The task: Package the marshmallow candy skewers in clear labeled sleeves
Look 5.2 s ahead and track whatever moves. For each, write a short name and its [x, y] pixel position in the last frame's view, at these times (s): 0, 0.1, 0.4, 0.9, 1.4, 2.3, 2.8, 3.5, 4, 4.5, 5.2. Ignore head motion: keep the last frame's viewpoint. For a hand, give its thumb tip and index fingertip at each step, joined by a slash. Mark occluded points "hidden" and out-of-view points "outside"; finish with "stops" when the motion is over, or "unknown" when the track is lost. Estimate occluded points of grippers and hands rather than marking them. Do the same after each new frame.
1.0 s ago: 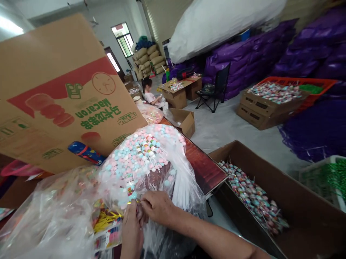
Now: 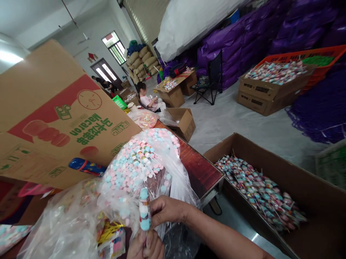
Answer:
sleeved marshmallow skewer: [144, 209] [140, 203] [143, 193] [138, 194] [129, 205] [123, 219] [114, 231] [118, 226] [183, 183] hidden hidden
gold twist tie: hidden hidden hidden hidden [135, 223] [128, 233] [121, 233] [125, 242] hidden hidden hidden
right hand: [148, 235]/[148, 228] [143, 219]/[149, 220] [146, 203]/[147, 211] [143, 205]/[142, 214] [135, 218]/[133, 225] [130, 229]/[130, 237] [122, 224]/[121, 231] [127, 240]/[128, 248] [181, 196]/[190, 206] [247, 206]/[252, 205] [222, 194]/[221, 186]

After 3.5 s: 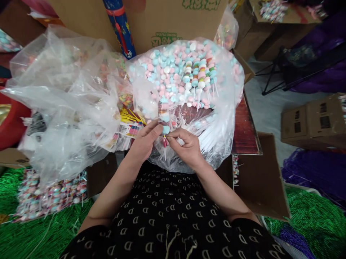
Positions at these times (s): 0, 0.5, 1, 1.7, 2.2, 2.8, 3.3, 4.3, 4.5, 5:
sleeved marshmallow skewer: [165, 119] [259, 135] hidden hidden hidden hidden hidden hidden hidden hidden
clear labeled sleeve: hidden [132, 129] [132, 129] [130, 129] [128, 127] [170, 137] [173, 129] [163, 113] [157, 103] [135, 94]
left hand: [163, 125]/[165, 125] [166, 134]/[173, 127] [135, 129]/[135, 126] [126, 128]/[128, 126] [128, 120]/[128, 122] [169, 142]/[167, 140] [164, 131]/[157, 140] [158, 122]/[156, 131] [151, 117]/[150, 126] [137, 115]/[139, 129]
right hand: [169, 136]/[167, 141] [238, 142]/[238, 153] [244, 175]/[252, 177] [259, 163]/[269, 159] [237, 151]/[238, 150] [178, 134]/[178, 136] [180, 130]/[184, 141] [172, 118]/[178, 135] [177, 105]/[174, 111] [184, 91]/[185, 93]

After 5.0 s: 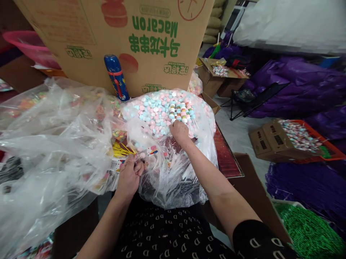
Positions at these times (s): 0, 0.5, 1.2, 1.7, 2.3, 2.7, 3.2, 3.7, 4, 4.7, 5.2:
clear labeled sleeve: [145, 153] [140, 151] [144, 154] [149, 159] [154, 161] [156, 167] [156, 160] [151, 157] [152, 157] [150, 157] [145, 156]
pastel marshmallow skewer: [172, 113] [177, 113] [175, 155] [176, 161] [177, 165] [174, 169] [170, 163] [160, 163] [159, 162] [155, 161] [157, 166]
left hand: [133, 152]/[134, 164] [129, 148]/[131, 164] [135, 150]/[133, 168] [141, 154]/[138, 162] [142, 156]/[141, 162] [150, 162]/[145, 172] [132, 149]/[150, 146] [154, 148]/[154, 148] [158, 151]/[158, 153] [139, 143]/[147, 147] [144, 144]/[152, 151]
right hand: [171, 125]/[172, 126] [177, 130]/[176, 133] [190, 170]/[188, 172] [195, 172]/[192, 173] [196, 169]/[195, 169] [195, 171]/[194, 173] [189, 174]/[187, 175] [178, 177]/[175, 177] [175, 174]/[170, 175] [171, 175]/[168, 173] [172, 176]/[167, 185]

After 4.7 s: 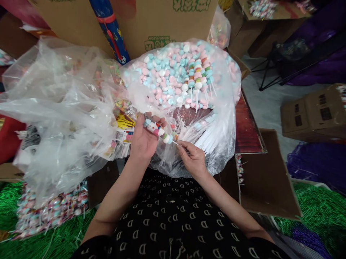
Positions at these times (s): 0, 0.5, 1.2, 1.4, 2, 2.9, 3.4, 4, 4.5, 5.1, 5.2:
clear labeled sleeve: [153, 127] [147, 126] [153, 128] [154, 130] [156, 131] [150, 121] [147, 124] [153, 121] [159, 117] [169, 121] [170, 122]
pastel marshmallow skewer: [158, 131] [160, 136] [160, 132] [162, 134] [163, 137] [154, 124] [154, 130] [156, 125] [161, 120] [169, 123] [170, 123]
left hand: [139, 110]/[149, 115] [144, 112]/[154, 120] [143, 112]/[148, 113] [147, 113]/[150, 116] [153, 119]/[157, 114] [162, 119]/[162, 117] [156, 118]/[160, 120] [159, 119]/[165, 120] [172, 133]/[170, 129] [174, 138]/[175, 139] [175, 139]/[175, 139]
right hand: [178, 147]/[174, 145] [178, 148]/[173, 157] [178, 149]/[173, 145] [180, 147]/[176, 144] [179, 148]/[173, 155] [175, 148]/[169, 148] [174, 147]/[169, 150] [173, 148]/[167, 153] [170, 150]/[167, 153] [177, 137]/[171, 137] [177, 137]/[171, 137]

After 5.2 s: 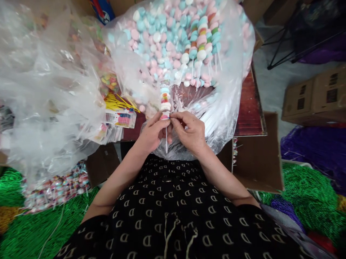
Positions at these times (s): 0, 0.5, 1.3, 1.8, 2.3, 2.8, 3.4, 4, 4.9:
clear labeled sleeve: [165, 100] [170, 98] [174, 101] [165, 92] [158, 90] [141, 103] [145, 104] [146, 106] [144, 100]
pastel marshmallow skewer: [165, 102] [169, 101] [173, 103] [165, 95] [160, 95] [153, 111] [156, 111] [155, 111] [152, 107]
left hand: [172, 120]/[172, 120] [170, 116]/[169, 117] [172, 117]/[172, 114] [166, 112]/[163, 102] [170, 113]/[165, 103] [107, 79]/[118, 71] [139, 87]/[139, 82] [141, 88]/[142, 83] [159, 96]/[161, 103]
right hand: [173, 119]/[167, 118] [172, 122]/[167, 123] [175, 119]/[169, 118] [174, 121]/[173, 118] [170, 127]/[164, 126] [180, 133]/[173, 129] [184, 129]/[179, 127] [177, 129]/[175, 128] [172, 130]/[168, 133]

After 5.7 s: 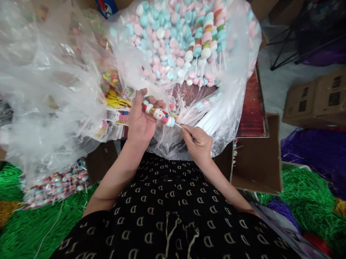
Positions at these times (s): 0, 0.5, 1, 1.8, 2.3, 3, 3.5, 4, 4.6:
clear labeled sleeve: [148, 108] [149, 108] [147, 106] [145, 105] [146, 97] [155, 94] [165, 95] [164, 95] [175, 102]
pastel marshmallow skewer: [157, 113] [156, 114] [154, 112] [153, 111] [152, 104] [158, 99] [165, 98] [165, 98] [174, 105]
left hand: [138, 89]/[146, 92] [137, 88]/[146, 95] [139, 88]/[147, 95] [145, 91]/[151, 100] [168, 104]/[166, 106] [170, 111]/[169, 106] [173, 114]/[173, 115] [171, 115]/[171, 112] [174, 119]/[178, 114]
right hand: [182, 130]/[177, 128] [181, 131]/[174, 137] [175, 131]/[171, 136] [171, 132]/[168, 134] [171, 127]/[166, 129] [175, 125]/[168, 129] [169, 128]/[164, 134] [181, 122]/[177, 121] [180, 120]/[174, 119]

